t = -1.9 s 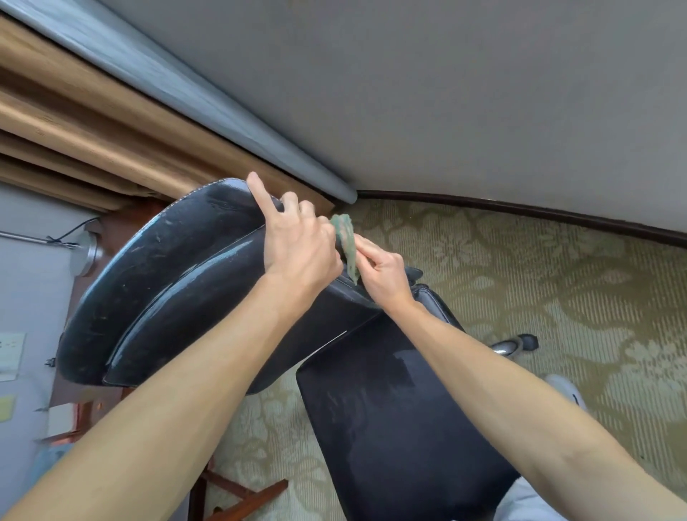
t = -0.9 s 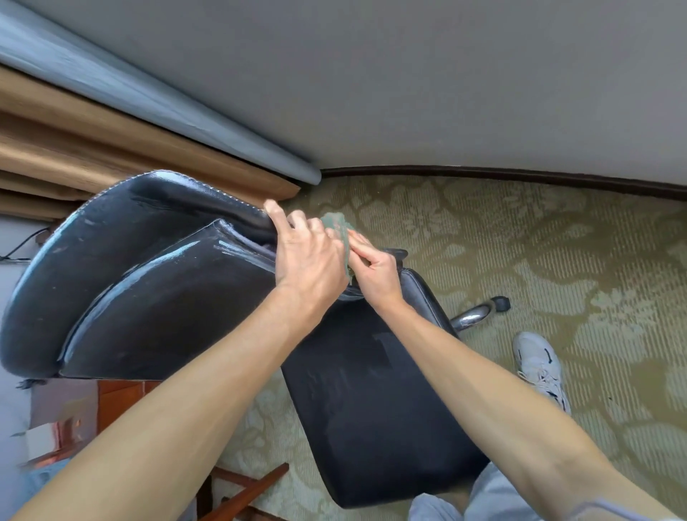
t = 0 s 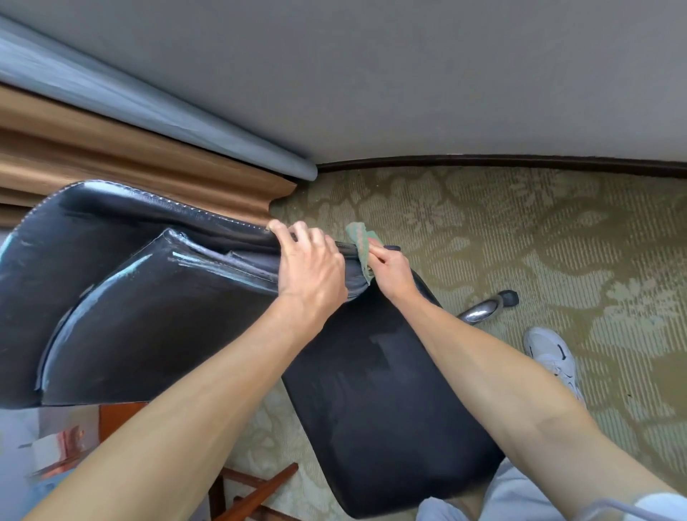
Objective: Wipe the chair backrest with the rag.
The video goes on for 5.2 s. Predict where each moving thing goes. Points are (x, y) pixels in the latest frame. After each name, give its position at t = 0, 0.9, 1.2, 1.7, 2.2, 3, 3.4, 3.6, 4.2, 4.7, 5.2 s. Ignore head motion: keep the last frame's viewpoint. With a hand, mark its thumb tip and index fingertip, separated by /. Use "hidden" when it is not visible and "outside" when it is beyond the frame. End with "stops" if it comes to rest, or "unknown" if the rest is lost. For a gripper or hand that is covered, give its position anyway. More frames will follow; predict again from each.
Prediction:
green rag: (362, 245) (372, 244) (352, 243) (315, 243) (229, 235) (54, 214) (17, 237) (6, 263) (8, 263) (16, 243) outside
black leather swivel chair: (242, 333) (256, 336) (249, 338) (204, 340) (161, 384) (141, 386) (140, 389) (142, 390) (139, 397) (140, 404) (129, 413)
left hand: (331, 265)/(312, 242) (335, 260)/(317, 249) (332, 262)/(315, 248) (284, 258)/(274, 223) (155, 257)/(91, 179) (92, 289)/outside (82, 314)/outside (84, 311)/outside (61, 337)/outside (56, 349)/outside (44, 358)/outside
right hand: (365, 254)/(359, 241) (373, 247)/(368, 241) (355, 251)/(349, 241) (317, 249)/(312, 236) (229, 239)/(221, 218) (47, 205)/(38, 186) outside/(30, 216) outside/(5, 243) outside/(18, 251) outside/(43, 226) outside/(6, 268)

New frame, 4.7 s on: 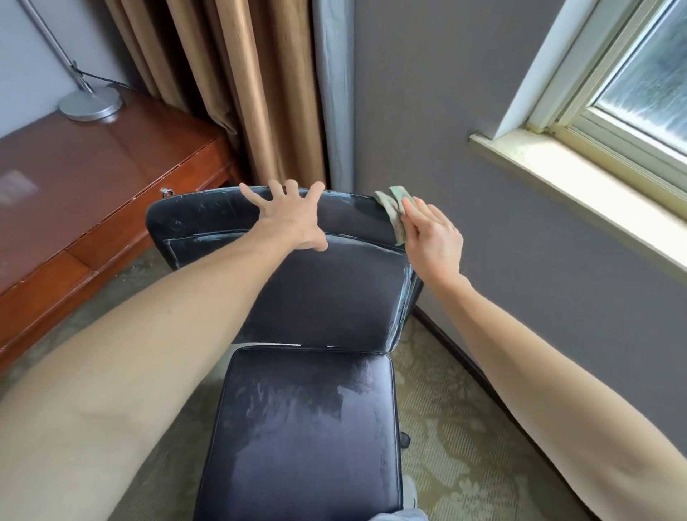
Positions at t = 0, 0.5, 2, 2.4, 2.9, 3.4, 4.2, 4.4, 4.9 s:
green rag: (395, 209) (340, 197) (295, 195) (247, 196) (284, 190) (262, 189) (319, 191) (280, 190) (238, 188)
black leather swivel chair: (311, 309) (295, 307) (264, 309) (238, 313) (250, 309) (263, 300) (260, 302) (255, 302) (253, 305)
left hand: (316, 244)/(318, 190) (302, 240)/(299, 173) (221, 239)/(209, 179) (219, 252)/(205, 186) (226, 246)/(214, 185) (245, 234)/(238, 177) (210, 222)/(205, 174) (208, 225)/(208, 175) (192, 232)/(202, 174)
right hand: (412, 209)/(408, 215) (349, 193)/(348, 196) (299, 187)/(302, 191) (242, 191)/(245, 186) (286, 192)/(288, 183) (266, 181)/(271, 184) (328, 184)/(326, 184) (283, 184)/(283, 184) (248, 187)/(248, 185)

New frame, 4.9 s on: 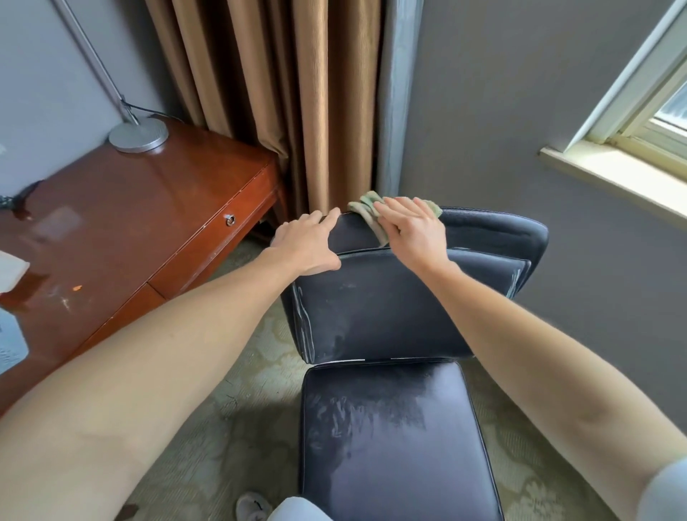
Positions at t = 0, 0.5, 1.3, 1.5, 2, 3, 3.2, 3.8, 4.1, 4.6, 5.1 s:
green rag: (374, 213) (372, 216) (413, 219) (359, 219) (377, 213) (329, 222) (322, 223) (291, 239) (285, 244) (283, 251) (276, 253)
black leather swivel chair: (392, 324) (388, 322) (391, 324) (387, 323) (395, 319) (389, 320) (383, 322) (370, 325) (360, 324) (334, 328) (326, 326)
left hand: (334, 257)/(337, 202) (332, 265)/(324, 204) (325, 271)/(324, 206) (324, 271)/(322, 206) (375, 217)/(376, 179) (319, 219)/(320, 198) (312, 221)/(314, 207) (280, 240)/(277, 223) (273, 240)/(272, 224) (271, 251)/(273, 236) (270, 265)/(267, 236)
right hand: (387, 211)/(382, 209) (378, 208)/(376, 205) (413, 212)/(408, 203) (358, 213)/(355, 213) (388, 221)/(398, 191) (363, 228)/(355, 203) (349, 230)/(337, 209) (319, 238)/(312, 210) (306, 251)/(296, 220) (302, 252)/(296, 223) (288, 252)/(284, 222)

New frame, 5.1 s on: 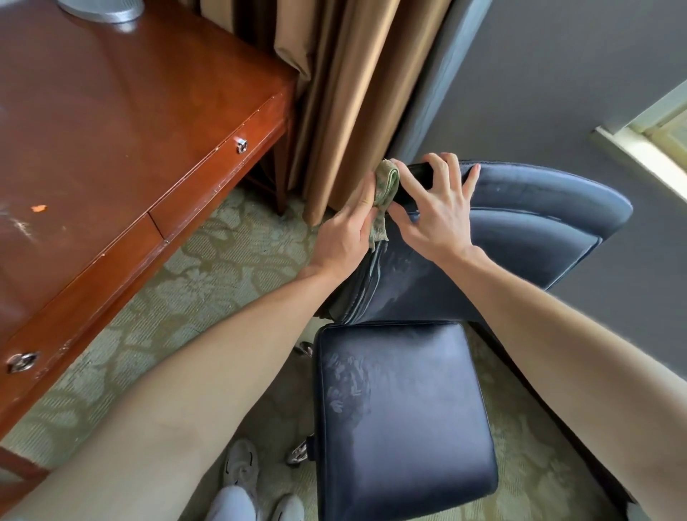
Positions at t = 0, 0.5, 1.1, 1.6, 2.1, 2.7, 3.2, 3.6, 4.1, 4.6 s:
green rag: (382, 198) (373, 213) (375, 211) (378, 228) (401, 223) (394, 226) (362, 239) (364, 238) (360, 254) (362, 247)
black leather swivel chair: (440, 290) (414, 296) (388, 344) (387, 355) (416, 349) (407, 352) (378, 371) (375, 368) (381, 359) (384, 358)
left hand: (374, 211)/(369, 174) (356, 232)/(365, 202) (364, 226)/(373, 195) (368, 238)/(376, 213) (393, 225)/(403, 202) (384, 228)/(398, 211) (365, 257)/(371, 228) (360, 251)/(368, 229) (356, 267)/(362, 249) (361, 264)/(369, 244)
right hand: (396, 198)/(396, 159) (404, 191)/(405, 163) (402, 195)/(404, 161) (400, 237)/(412, 212) (416, 243)/(423, 218) (408, 254)/(416, 228) (391, 211)/(404, 177) (377, 212)/(390, 176) (376, 281)/(398, 262) (378, 285)/(394, 266)

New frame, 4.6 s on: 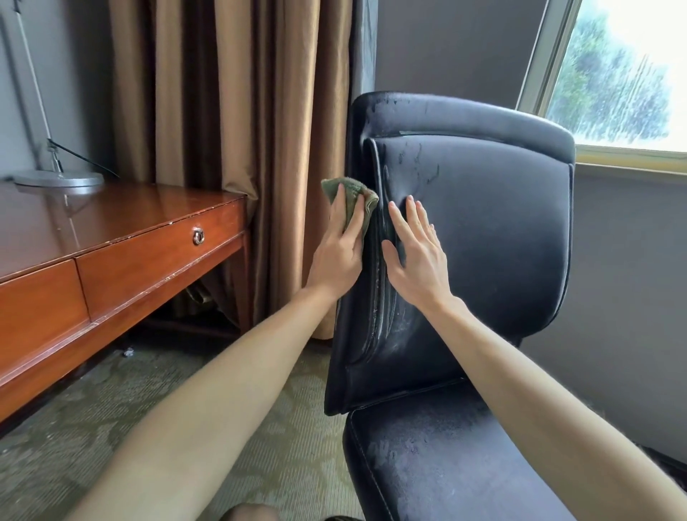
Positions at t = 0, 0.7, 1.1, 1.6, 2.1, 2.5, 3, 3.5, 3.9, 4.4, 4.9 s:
green rag: (353, 203) (357, 207) (352, 246) (350, 275) (355, 235) (348, 316) (356, 271) (385, 226) (418, 214) (436, 191) (444, 178)
black leather swivel chair: (449, 320) (453, 315) (454, 314) (456, 315) (457, 315) (464, 316) (470, 318) (474, 324) (474, 324) (474, 324) (471, 318)
left hand: (359, 232)/(358, 194) (356, 241)/(358, 204) (359, 266)/(351, 228) (353, 291)/(345, 255) (357, 251)/(352, 217) (350, 330)/(344, 298) (357, 288)/(357, 254) (384, 247)/(382, 207) (416, 228)/(414, 181) (399, 187)/(379, 137) (398, 167)/(364, 131)
right hand: (390, 241)/(395, 201) (386, 251)/(394, 210) (385, 253)/(393, 212) (382, 264)/(392, 221) (383, 265)/(392, 222) (386, 266)/(392, 225) (388, 264)/(394, 223) (403, 247)/(423, 209) (433, 215)/(433, 229) (445, 173)/(444, 159) (418, 181)/(438, 156)

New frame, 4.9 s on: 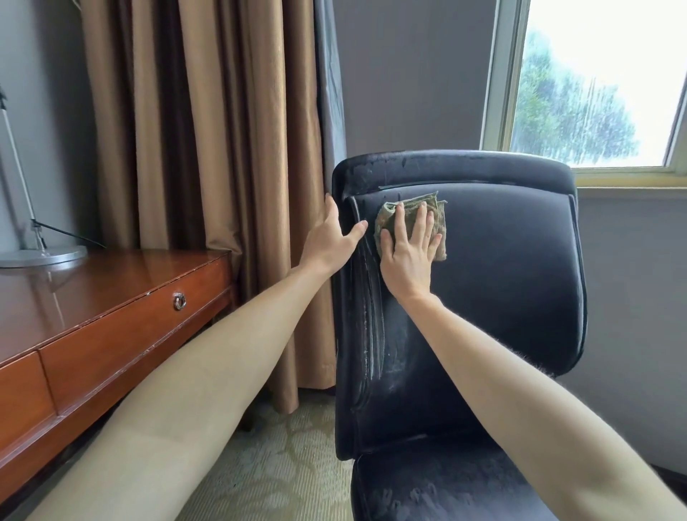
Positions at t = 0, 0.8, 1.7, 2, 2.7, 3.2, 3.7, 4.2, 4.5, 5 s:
green rag: (412, 224) (389, 222) (376, 238) (371, 228) (377, 301) (379, 310) (380, 284) (389, 341) (389, 320) (387, 333)
left hand: (364, 220)/(328, 189) (377, 184)/(373, 152) (373, 159)/(365, 156) (369, 161)/(364, 151) (377, 217)/(349, 160) (366, 263)/(352, 209) (368, 267)/(357, 219) (370, 277)/(358, 228) (368, 295)/(362, 252) (366, 303)/(363, 258)
right hand: (386, 231)/(403, 204) (365, 239)/(357, 216) (361, 268)/(349, 237) (352, 258)/(348, 210) (362, 330)/(361, 292) (372, 329)/(370, 298) (392, 288)/(384, 266) (384, 354)/(378, 330) (385, 334)/(378, 310) (387, 348)/(372, 329)

